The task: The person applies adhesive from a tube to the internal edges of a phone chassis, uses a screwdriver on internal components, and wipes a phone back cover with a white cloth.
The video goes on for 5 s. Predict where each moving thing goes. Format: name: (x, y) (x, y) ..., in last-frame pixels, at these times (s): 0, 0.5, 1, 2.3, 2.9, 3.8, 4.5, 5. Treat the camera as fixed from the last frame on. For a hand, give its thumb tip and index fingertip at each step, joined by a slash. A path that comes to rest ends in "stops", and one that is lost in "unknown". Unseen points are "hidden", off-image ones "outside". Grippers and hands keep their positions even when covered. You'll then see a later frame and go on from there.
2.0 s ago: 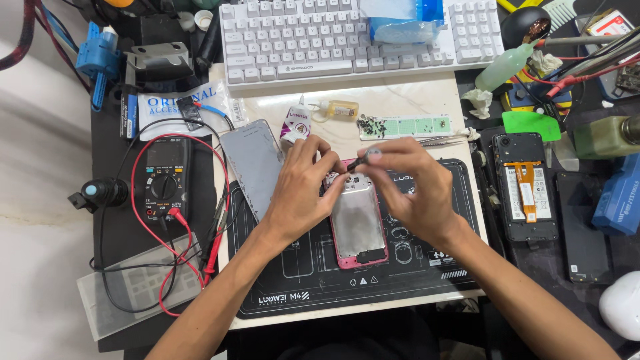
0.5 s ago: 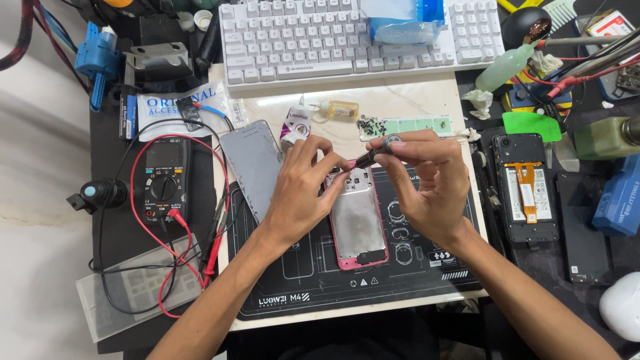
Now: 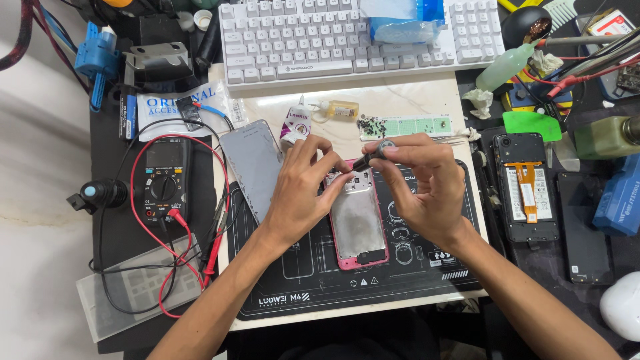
black precision screwdriver: (369, 158) (361, 159) (367, 153) (368, 154) (471, 110) (494, 114) stops
left hand: (351, 179)/(343, 170) (354, 191)/(341, 163) (353, 194)/(343, 180) (348, 185)/(344, 181) (382, 164)/(373, 161) (421, 120)/(424, 123) (425, 119)/(423, 127) (431, 119)/(427, 107)
right hand: (378, 166)/(395, 149) (365, 167)/(380, 152) (374, 154)/(385, 136) (362, 149)/(382, 139) (473, 100)/(496, 80) (499, 104)/(520, 86) stops

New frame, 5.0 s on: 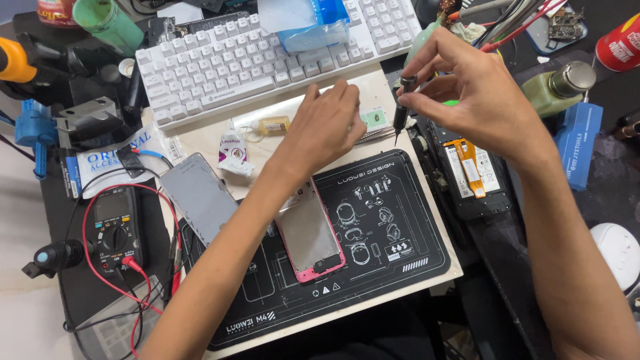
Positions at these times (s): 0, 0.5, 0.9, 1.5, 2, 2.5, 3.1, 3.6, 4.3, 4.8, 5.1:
black precision screwdriver: (402, 110) (348, 127) (314, 171) (317, 168) (321, 168) (357, 144) (361, 161) (364, 193) (349, 194) stops
pink phone chassis: (306, 228) (306, 228) (306, 228) (306, 228) (306, 228) (306, 228) (308, 224) (297, 209) stops
left hand: (357, 119)/(350, 108) (293, 181)/(295, 185) (276, 189)/(284, 193) (274, 186)/(284, 190) (279, 187)/(287, 191) (279, 230)/(301, 194) (303, 266)/(335, 222) (293, 248)/(317, 207) (306, 236)/(325, 199) (316, 238)/(328, 200) (315, 239)/(327, 199)
right hand: (405, 98)/(415, 74) (365, 110)/(387, 84) (337, 166)/(363, 143) (339, 164)/(364, 144) (342, 167)/(373, 147) (386, 137)/(431, 110) (386, 153)/(420, 139) (374, 194)/(389, 182) (343, 203)/(363, 186) (340, 203)/(359, 186) (351, 196)/(356, 186)

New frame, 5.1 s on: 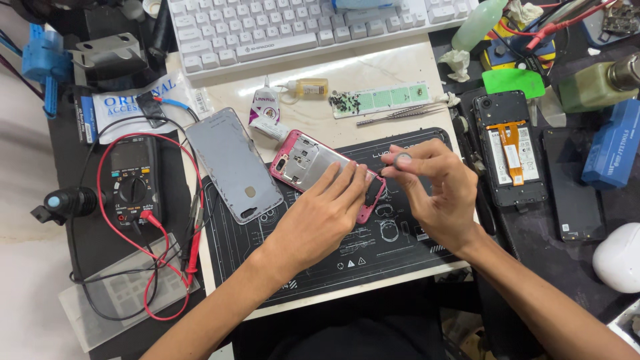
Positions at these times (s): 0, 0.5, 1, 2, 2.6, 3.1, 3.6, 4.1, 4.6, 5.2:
black precision screwdriver: (393, 166) (410, 144) (442, 121) (453, 122) (459, 141) (437, 162) (436, 162) (400, 169) (383, 176) (381, 180)
left hand: (347, 210)/(364, 171) (339, 209)/(362, 172) (349, 193)/(366, 173) (405, 85)/(412, 79) (374, 157)/(374, 158) (371, 166)/(371, 167) (374, 168)/(373, 168) (366, 166)/(361, 133) (364, 186)/(354, 140) (365, 186)/(354, 138)
right hand: (394, 169)/(406, 158) (419, 147)/(436, 130) (450, 117)/(476, 100) (454, 125)/(483, 106) (481, 141)/(532, 131) (457, 165)/(512, 155) (452, 164)/(509, 158) (415, 171)/(430, 155) (392, 184)/(399, 168) (385, 190)/(396, 174)

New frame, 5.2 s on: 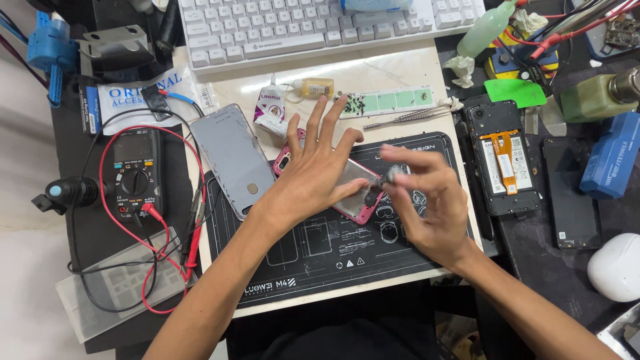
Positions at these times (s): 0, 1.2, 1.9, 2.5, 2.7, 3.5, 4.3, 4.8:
black precision screwdriver: (384, 182) (379, 185) (395, 171) (443, 136) (440, 138) (433, 132) (432, 170) (430, 174)
left hand: (367, 187)/(358, 139) (368, 186)/(357, 138) (373, 186)/(360, 128) (399, 100)/(402, 102) (405, 100)/(408, 104) (367, 156)/(361, 152) (362, 177)/(366, 178) (366, 179)/(370, 180)
right hand: (387, 193)/(400, 177) (379, 204)/(396, 184) (407, 182)/(418, 163) (453, 133)/(468, 116) (450, 133)/(466, 114) (451, 129)/(484, 107) (454, 173)/(507, 155) (452, 179)/(506, 164)

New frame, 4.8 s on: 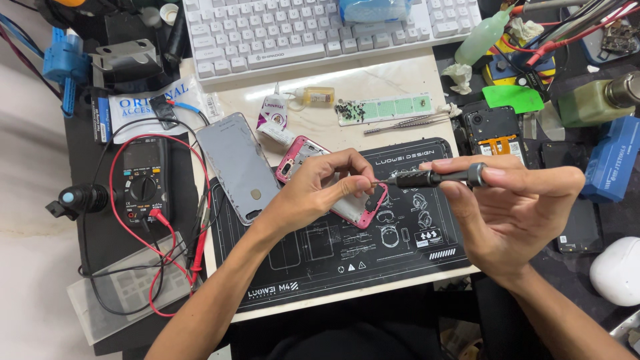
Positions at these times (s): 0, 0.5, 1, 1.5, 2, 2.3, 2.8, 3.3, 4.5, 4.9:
black precision screwdriver: (430, 179) (414, 181) (370, 217) (370, 214) (370, 212) (370, 219) (370, 216) (354, 221) (522, 98) (518, 100)
left hand: (368, 184)/(372, 186) (375, 185)/(380, 159) (351, 218)/(358, 154) (350, 217)/(358, 154) (351, 217)/(361, 154) (351, 217)/(361, 154) (350, 216)/(360, 155) (367, 186)/(364, 133) (408, 96)/(411, 103) (413, 88)/(414, 87)
right hand: (452, 183)/(504, 169) (431, 187)/(467, 170) (381, 224)/(385, 210) (374, 228)/(387, 213) (373, 229)/(386, 212) (369, 232)/(379, 217) (374, 227)/(382, 214) (360, 243)/(361, 226) (557, 77)/(595, 72) (548, 79)/(589, 72)

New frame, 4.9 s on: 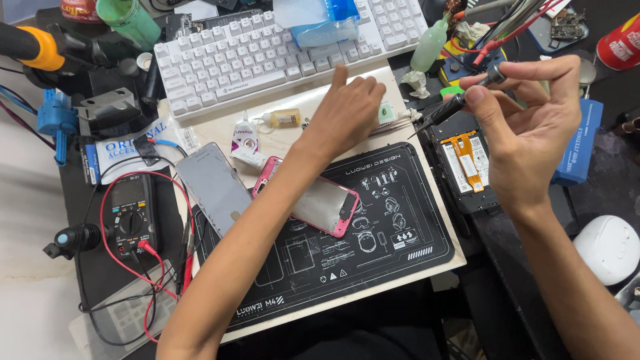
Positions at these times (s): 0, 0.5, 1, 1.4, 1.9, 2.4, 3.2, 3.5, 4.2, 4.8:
black precision screwdriver: (453, 105) (422, 126) (398, 175) (390, 181) (354, 201) (346, 208) (349, 213) (345, 217) (377, 163) (374, 170)
white and purple adhesive tube: (245, 144) (245, 144) (245, 144) (245, 144) (245, 144) (245, 144) (245, 144) (245, 144) (245, 144) (251, 132)
left hand: (373, 101)/(374, 100) (346, 153)/(346, 156) (332, 177)/(339, 191) (336, 184)/(343, 195) (340, 193)/(325, 149) (332, 214)/(328, 152) (334, 214)/(329, 153) (332, 214)/(331, 153) (272, 173)/(274, 136) (251, 160)/(253, 144)
right hand: (475, 84)/(509, 73) (436, 111)/(467, 93) (421, 172)/(462, 162) (411, 185)/(448, 170) (370, 201)/(372, 185) (355, 217)/(359, 200) (346, 222)/(355, 205) (342, 229)/(351, 216) (372, 178)/(375, 155) (366, 182)/(363, 162)

